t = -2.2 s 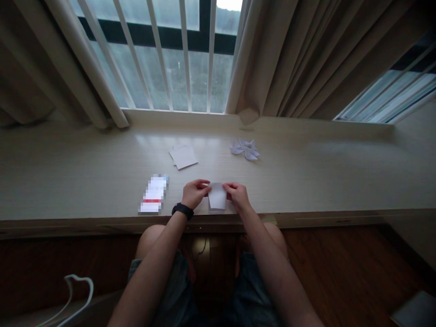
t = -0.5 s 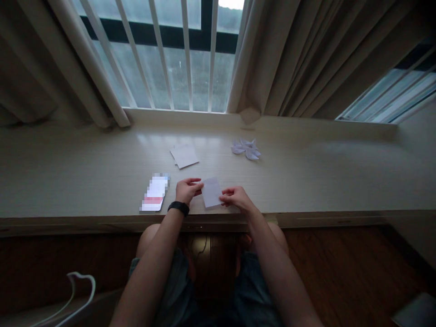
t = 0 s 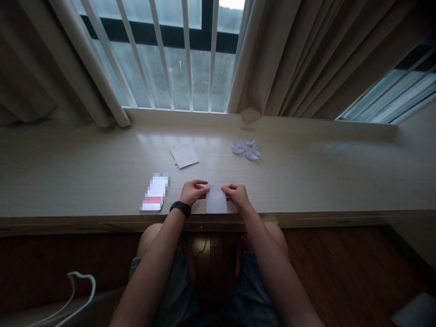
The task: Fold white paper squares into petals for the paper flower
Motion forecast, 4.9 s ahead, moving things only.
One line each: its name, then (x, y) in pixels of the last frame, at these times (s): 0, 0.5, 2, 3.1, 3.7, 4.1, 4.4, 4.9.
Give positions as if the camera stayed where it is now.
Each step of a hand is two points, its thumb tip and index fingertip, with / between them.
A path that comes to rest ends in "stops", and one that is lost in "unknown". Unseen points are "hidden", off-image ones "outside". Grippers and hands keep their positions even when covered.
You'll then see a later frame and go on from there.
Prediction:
left hand: (213, 189)/(209, 184) (217, 195)/(212, 186) (213, 209)/(214, 201) (211, 199)/(214, 191) (212, 194)/(214, 185) stops
right hand: (221, 187)/(223, 191) (227, 184)/(227, 186) (217, 198)/(215, 196) (222, 184)/(221, 184) (222, 195)/(221, 195) (221, 209)/(220, 209) (221, 208)/(219, 209) (225, 186)/(223, 187)

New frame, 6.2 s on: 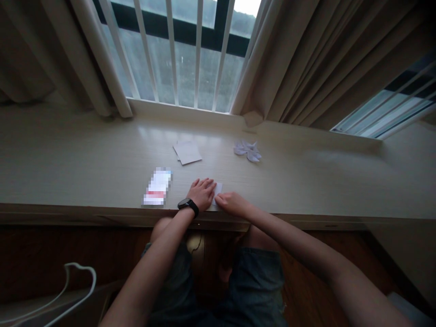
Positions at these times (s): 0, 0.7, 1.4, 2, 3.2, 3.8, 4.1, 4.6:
white paper square: (216, 194) (215, 201) (217, 184) (213, 187) stops
left hand: (214, 192)/(218, 185) (212, 191)/(215, 185) (210, 185)/(208, 192) (207, 183)/(206, 188) (210, 187)/(210, 183) (212, 187)/(210, 180) stops
right hand: (221, 202)/(219, 202) (224, 215)/(217, 209) (224, 182)/(223, 180) (220, 184)/(219, 186) (225, 189)/(220, 183) (228, 187)/(222, 185) (218, 189)/(220, 186) (214, 192)/(217, 189)

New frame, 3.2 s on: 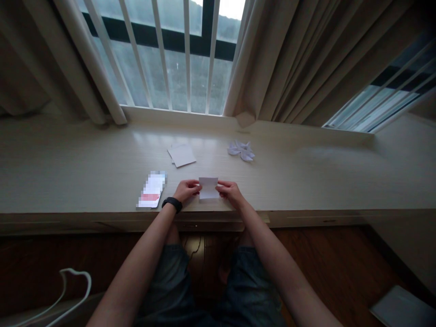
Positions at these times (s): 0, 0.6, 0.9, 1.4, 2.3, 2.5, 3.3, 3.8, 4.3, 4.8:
right hand: (218, 189)/(213, 184) (220, 187)/(215, 185) (211, 189)/(213, 186) (207, 192)/(210, 189) (208, 184)/(207, 180) (207, 184)/(206, 180) (208, 184)/(209, 181) (211, 181)/(212, 180) stops

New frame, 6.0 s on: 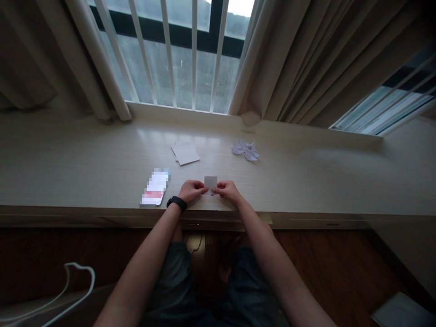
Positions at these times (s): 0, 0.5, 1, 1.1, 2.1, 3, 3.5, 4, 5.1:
white paper square: (211, 183) (211, 186) (210, 189) (209, 190) (211, 193) (210, 193) (210, 194) (210, 194) (213, 197)
left hand: (209, 189)/(206, 191) (208, 192)/(206, 193) (206, 190)/(207, 179) (205, 190)/(207, 180) (209, 195)/(212, 189) (208, 195)/(212, 190) (208, 194)/(212, 189) (208, 194)/(212, 190) (210, 197)/(211, 194)
right hand: (212, 191)/(213, 191) (213, 185)/(219, 191) (215, 184)/(217, 184) (214, 188)/(215, 185) (214, 185)/(214, 185) (214, 199)/(214, 199) (215, 186)/(215, 184) (213, 198)/(213, 199) (218, 195)/(218, 195)

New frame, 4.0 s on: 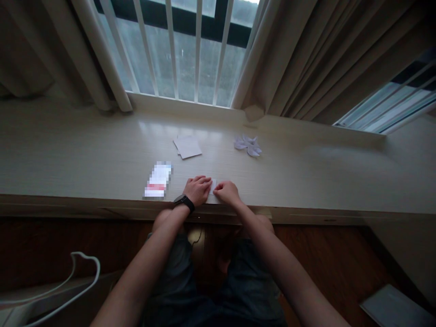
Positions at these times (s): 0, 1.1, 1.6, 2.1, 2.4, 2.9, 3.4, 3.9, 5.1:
left hand: (210, 188)/(214, 183) (212, 191)/(213, 187) (213, 191)/(214, 187) (212, 191)/(214, 187) (212, 191)/(213, 186) (212, 191)/(208, 180) (211, 190)/(202, 181) (212, 191)/(204, 185) (215, 193)/(214, 187)
right hand: (215, 191)/(214, 192) (220, 188)/(220, 189) (217, 196)/(217, 197) (219, 186)/(219, 185) (220, 186)/(219, 185) (215, 186)/(214, 185) (203, 178)/(206, 179) (211, 184)/(211, 183) (219, 188)/(218, 186)

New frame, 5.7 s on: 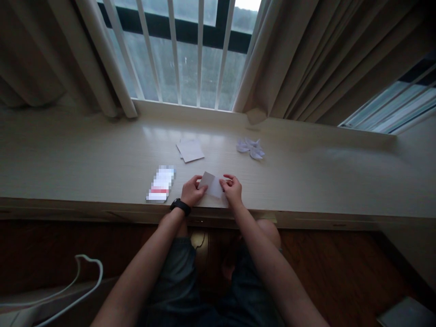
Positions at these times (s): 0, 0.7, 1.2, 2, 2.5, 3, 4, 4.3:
white paper square: (212, 184) (212, 194) (211, 194) (210, 195) stops
left hand: (207, 187)/(205, 179) (211, 186)/(210, 186) stops
right hand: (220, 180)/(221, 177) (215, 189)/(215, 187) (216, 189)/(214, 182) (214, 190)/(215, 189) stops

